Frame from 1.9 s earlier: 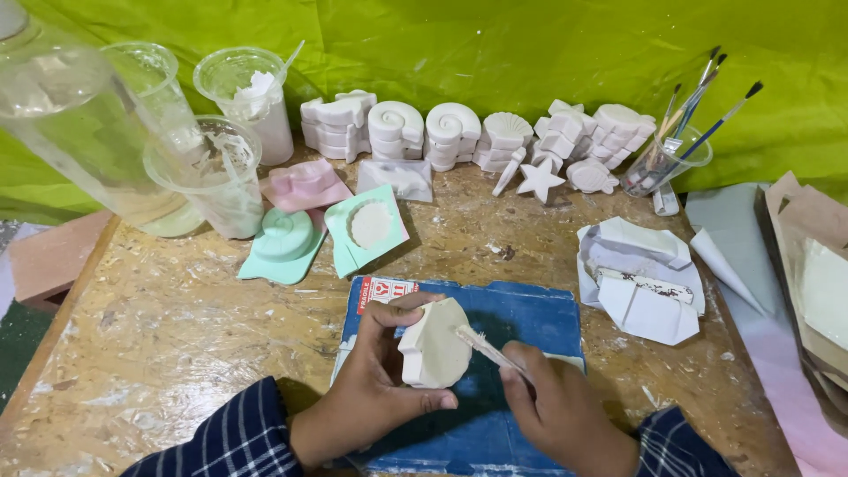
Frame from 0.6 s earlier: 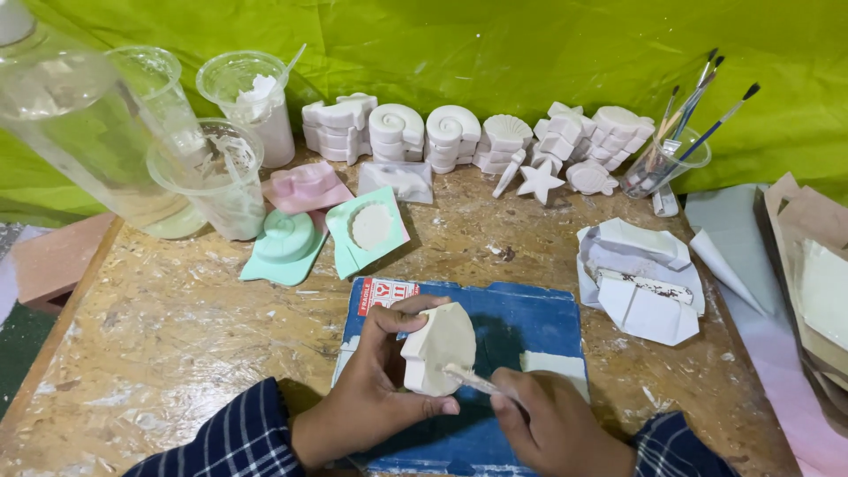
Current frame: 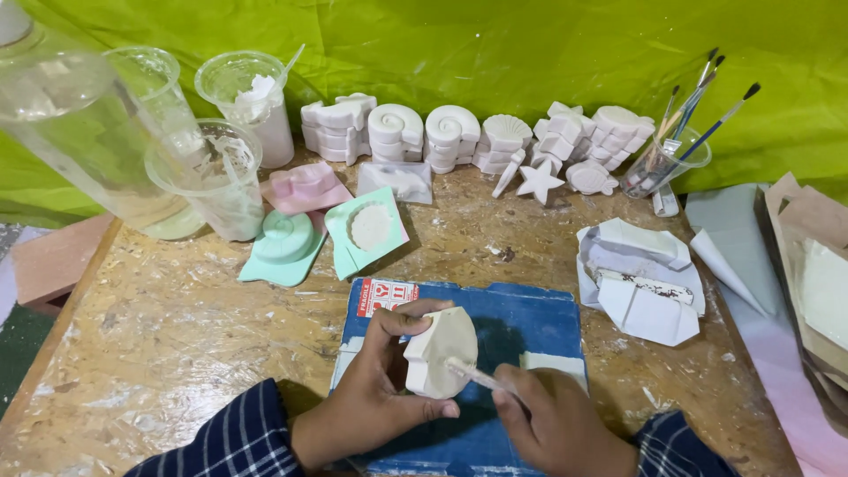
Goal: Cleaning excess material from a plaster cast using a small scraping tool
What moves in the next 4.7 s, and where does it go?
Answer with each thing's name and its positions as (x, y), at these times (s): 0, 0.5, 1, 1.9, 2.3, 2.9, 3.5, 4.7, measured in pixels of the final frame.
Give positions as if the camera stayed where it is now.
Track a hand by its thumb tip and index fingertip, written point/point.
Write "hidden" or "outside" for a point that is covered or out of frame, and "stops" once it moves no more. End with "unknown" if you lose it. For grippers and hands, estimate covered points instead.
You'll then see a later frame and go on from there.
white scallop-shell plaster cast: (441, 354) (446, 359) (450, 365) (451, 367) (451, 369) (450, 368) (450, 367) (458, 383)
flat wooden scraping stick: (481, 378) (499, 342) (483, 371) (488, 352) (473, 391) (474, 381) (486, 368) (484, 388)
left hand: (454, 413)/(423, 334) (455, 423)/(429, 338) (460, 427)/(435, 346) (460, 428)/(436, 349) (459, 432)/(440, 351) (456, 429)/(434, 350) (453, 426)/(443, 340) (456, 425)/(468, 349)
right hand: (499, 400)/(495, 373) (508, 364)/(510, 341) (498, 391)/(496, 376) (503, 376)/(503, 357) (490, 411)/(492, 386) (496, 403)/(494, 376) (502, 387)/(504, 362) (500, 399)/(501, 382)

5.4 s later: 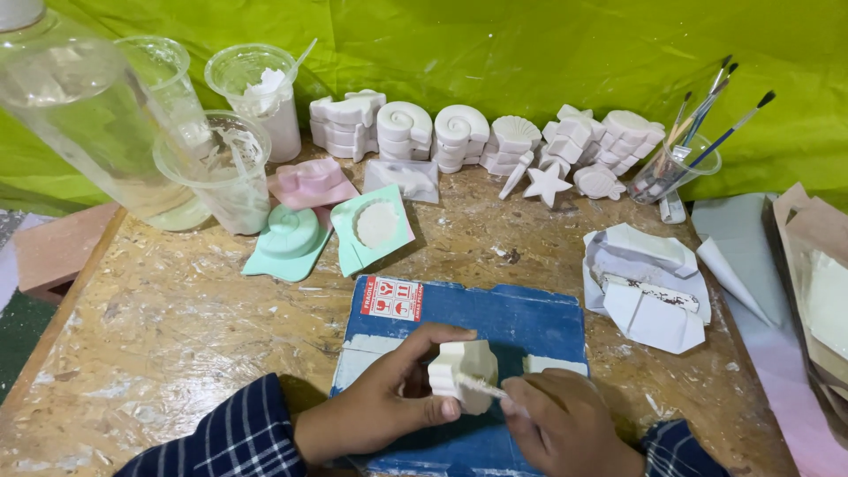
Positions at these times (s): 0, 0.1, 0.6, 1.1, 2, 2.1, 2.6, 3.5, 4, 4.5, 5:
white scallop-shell plaster cast: (464, 376) (466, 383) (467, 381) (465, 377) (463, 378) (460, 368) (445, 376) (437, 377) (434, 375) (442, 388) (445, 390)
flat wooden scraping stick: (488, 388) (492, 379) (489, 386) (486, 391) (485, 382) (479, 390) (479, 367) (452, 402) (473, 360) (467, 363) (447, 405)
left hand: (457, 408)/(473, 340) (461, 416)/(480, 348) (453, 406)/(481, 343) (452, 395)/(479, 341) (439, 358)/(474, 343) (433, 350)/(475, 337) (421, 329)/(474, 351) (427, 317)/(456, 372) (424, 316)/(452, 372) (435, 328)/(448, 383) (438, 334)/(444, 388)
right hand: (507, 404)/(506, 384) (511, 394)/(513, 373) (508, 399)/(509, 384) (507, 404)/(507, 386) (505, 395)/(504, 375) (502, 403)/(499, 384) (496, 387)/(497, 368) (474, 410)/(488, 413) (493, 378)/(503, 374) (488, 382)/(496, 375) (471, 414)/(481, 405)

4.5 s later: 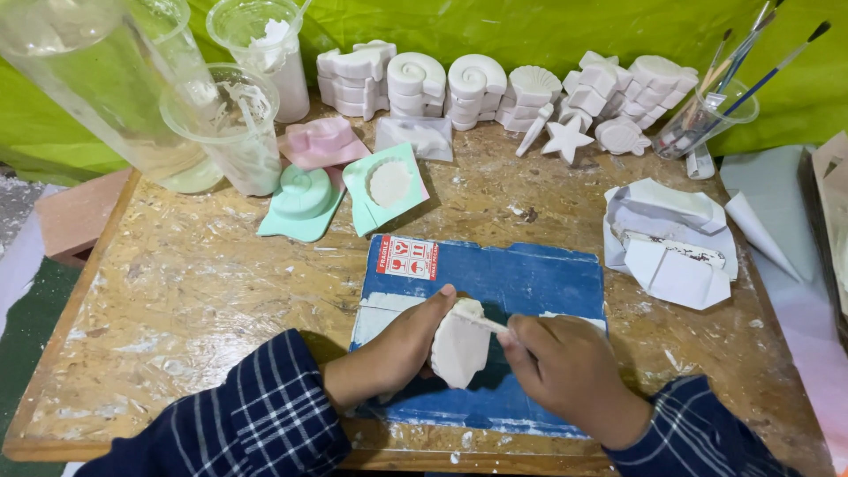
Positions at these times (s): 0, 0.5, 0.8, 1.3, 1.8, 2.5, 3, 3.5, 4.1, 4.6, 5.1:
white scallop-shell plaster cast: (460, 344) (463, 347) (457, 342) (456, 341) (456, 344) (453, 339) (448, 322) (462, 299) (451, 307) (460, 306) (458, 314)
flat wooden scraping stick: (484, 322) (464, 362) (468, 355) (471, 354) (485, 327) (458, 375) (519, 286) (519, 280) (502, 306) (516, 294) (512, 306)
left hand: (452, 286)/(465, 341) (455, 292)/(461, 345) (450, 281)/(467, 335) (449, 281)/(471, 330) (452, 282)/(469, 341) (451, 278)/(467, 326) (436, 266)/(479, 306) (450, 279)/(475, 298) (437, 281)/(487, 285) (455, 290)/(468, 292) (453, 322)/(487, 276)
right hand: (506, 340)/(513, 333) (489, 371)/(499, 361) (491, 363)/(504, 360) (494, 364)/(506, 363) (506, 341)/(517, 336) (484, 381)/(500, 379) (532, 305)/(536, 303) (543, 304)/(532, 285) (525, 327)/(513, 300) (546, 308)/(526, 303) (531, 312)/(528, 322)

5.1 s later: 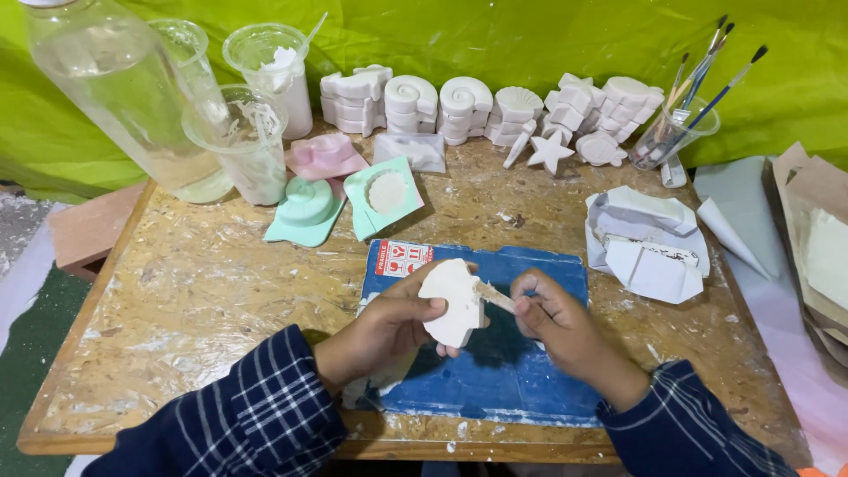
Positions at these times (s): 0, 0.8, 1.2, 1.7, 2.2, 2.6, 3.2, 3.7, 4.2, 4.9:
white scallop-shell plaster cast: (450, 302) (455, 288) (448, 280) (431, 259) (466, 304) (457, 293) (457, 290) (474, 319) (469, 313) (462, 299)
flat wooden scraping stick: (501, 299) (591, 230) (606, 241) (479, 366) (516, 302) (500, 309) (491, 320) (513, 292) (502, 313) (505, 319)
folded white paper tray: (645, 244) (645, 244) (645, 235) (527, 314) (500, 345) stops
left hand: (446, 307)/(476, 269) (459, 308)/(467, 264) (453, 299)/(464, 264) (434, 279)/(431, 219) (459, 333)/(471, 265) (454, 314)/(461, 248) (458, 318)/(457, 248) (467, 343)/(479, 273) (468, 344)/(473, 266) (454, 334)/(455, 273)
right hand: (518, 303)/(516, 314) (581, 254)/(600, 235) (599, 261)/(629, 265) (505, 381)/(507, 353) (541, 311)/(538, 292) (546, 305)/(518, 299) (530, 325)/(512, 311) (545, 302)/(533, 290) (532, 318)/(522, 301) (534, 328)/(532, 323)

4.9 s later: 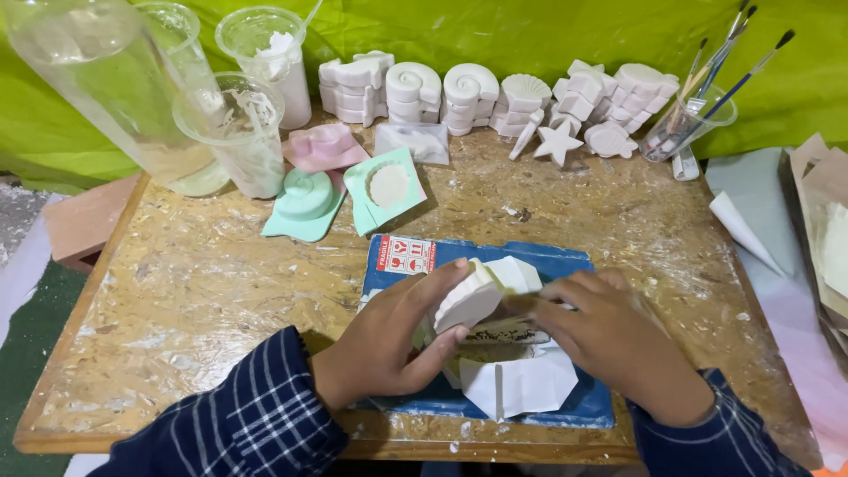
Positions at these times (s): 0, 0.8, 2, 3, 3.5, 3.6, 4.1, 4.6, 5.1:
white scallop-shell plaster cast: (468, 298) (468, 300) (437, 269) (435, 267) (436, 267) (437, 269) (441, 271) (444, 276) (465, 301)
plaster-crusted metal scraper: (505, 335) hidden (522, 285) (491, 319) (499, 324) (496, 319) (497, 323) (530, 303) (533, 288)
left hand: (460, 334)/(461, 271) (459, 335)/(462, 269) (434, 291)/(426, 221) (433, 289)/(423, 222) (433, 290)/(423, 222) (434, 291)/(426, 223) (436, 293)/(428, 225) (425, 275)/(455, 239) (464, 317)/(471, 255)
right hand: (540, 325)/(539, 319) (515, 349)/(512, 337) (532, 296)/(512, 285) (499, 329)/(489, 312) (541, 324)/(508, 325) (526, 325)/(504, 313) (499, 346)/(503, 316) (538, 296)/(517, 273) (530, 305)/(524, 284)

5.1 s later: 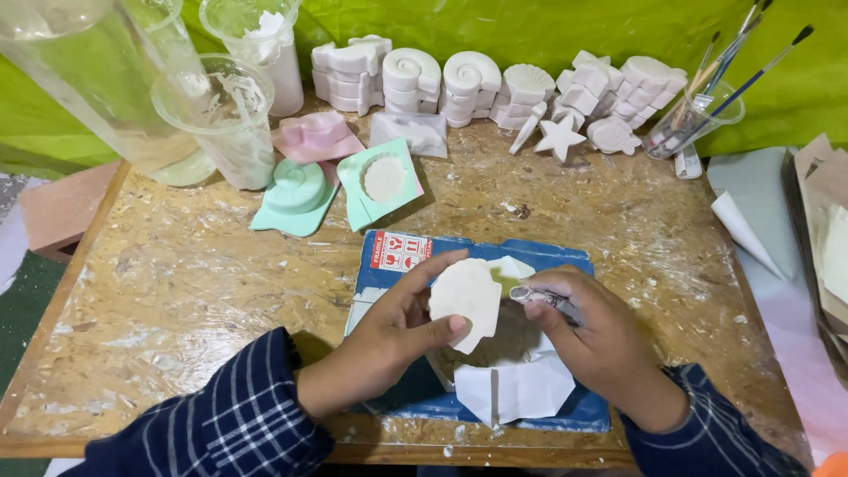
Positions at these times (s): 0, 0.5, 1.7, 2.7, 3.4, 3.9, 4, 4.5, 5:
plaster-crusted metal scraper: (545, 301) (517, 302) (530, 294) (503, 323) (516, 307) (513, 306) (511, 320) (514, 303) (510, 320)
left hand: (465, 322)/(472, 255) (476, 338)/(473, 262) (468, 326)/(462, 245) (477, 348)/(472, 244) (477, 363)/(468, 263) (480, 373)/(477, 273) (479, 370)/(476, 268) stops
right hand: (532, 308)/(525, 285) (525, 311)/(512, 285) (535, 296)/(524, 272) (520, 335)/(509, 324) (533, 313)/(519, 297) (524, 319)/(519, 299) (516, 332)/(512, 314) (519, 315)/(523, 292) (522, 329)/(513, 317)

